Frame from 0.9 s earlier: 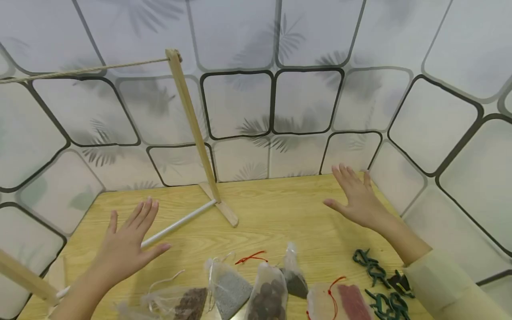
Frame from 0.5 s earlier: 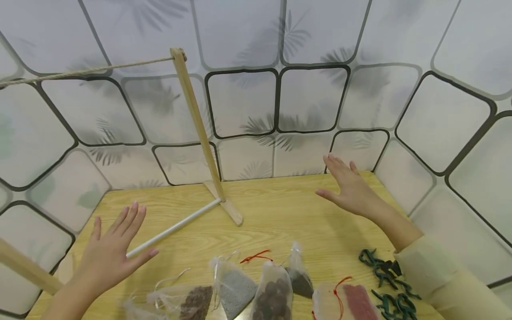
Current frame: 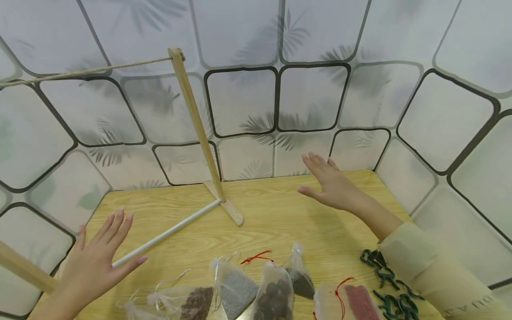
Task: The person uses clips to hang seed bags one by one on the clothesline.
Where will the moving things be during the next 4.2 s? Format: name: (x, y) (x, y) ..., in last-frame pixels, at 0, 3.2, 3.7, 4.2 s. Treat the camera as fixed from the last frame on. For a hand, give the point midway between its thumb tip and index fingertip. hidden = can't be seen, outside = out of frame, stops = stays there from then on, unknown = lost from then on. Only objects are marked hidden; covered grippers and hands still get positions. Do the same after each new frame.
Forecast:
wooden clothesline rack: (160, 237) (160, 237) (152, 238) (149, 238)
left hand: (140, 236) (10, 259) (23, 257) (25, 255)

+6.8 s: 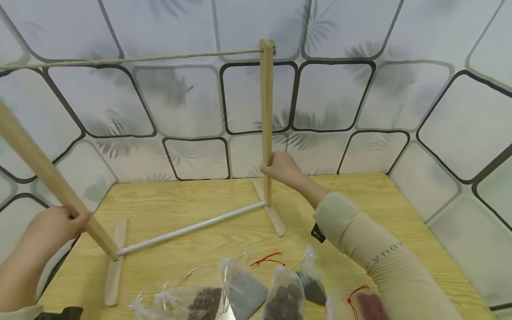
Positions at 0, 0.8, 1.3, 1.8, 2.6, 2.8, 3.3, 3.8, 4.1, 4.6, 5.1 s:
wooden clothesline rack: (194, 227) (210, 226) (227, 226) (245, 227) (259, 225) stops
left hand: (87, 219) (110, 209) (134, 204) (155, 202) (171, 198) (176, 196) (176, 210) (198, 227) (224, 232) (255, 246) (269, 263)
right hand: (267, 169) (288, 173) (306, 179) (325, 184) (341, 187) (341, 186) (339, 196) (352, 208) (358, 217) (363, 231) (377, 246)

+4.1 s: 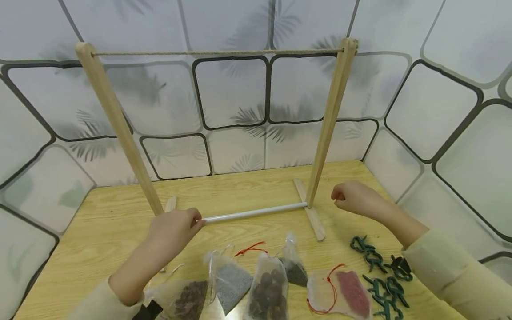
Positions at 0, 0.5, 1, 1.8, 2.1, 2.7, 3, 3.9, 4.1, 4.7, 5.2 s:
small mesh bag of black seeds: (293, 266) (293, 266) (293, 266) (293, 266) (293, 266) (296, 267) (296, 268) (297, 272) (296, 269) (293, 251) (289, 244)
green plastic clip: (358, 244) (358, 244) (358, 244) (358, 244) (358, 244) (357, 239) (358, 242) (359, 239) (358, 235) (353, 209) (345, 198)
left hand: (204, 224) (236, 235) (250, 251) (272, 252) (283, 253) (294, 249) (294, 258) (300, 259) (295, 256) (298, 239) (293, 233)
right hand: (332, 201) (337, 214) (351, 227) (364, 239) (365, 241) (365, 241) (361, 239) (365, 240) (365, 240) (355, 205) (347, 192)

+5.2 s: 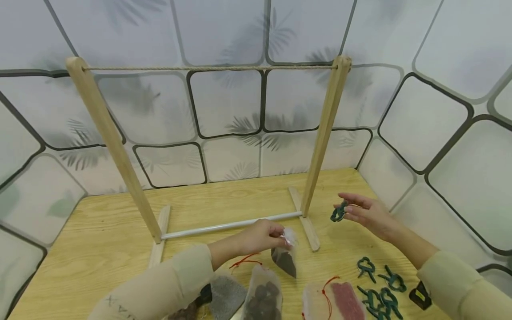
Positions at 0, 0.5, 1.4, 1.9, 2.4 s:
small mesh bag of black seeds: (284, 255) (283, 254) (278, 219) (278, 195) (272, 172)
green plastic clip: (339, 212) (336, 219) (344, 184) (355, 153) (372, 109)
left hand: (288, 244) (288, 243) (281, 205) (283, 179) (277, 156)
right hand: (342, 202) (334, 211) (343, 174) (357, 140) (376, 97)

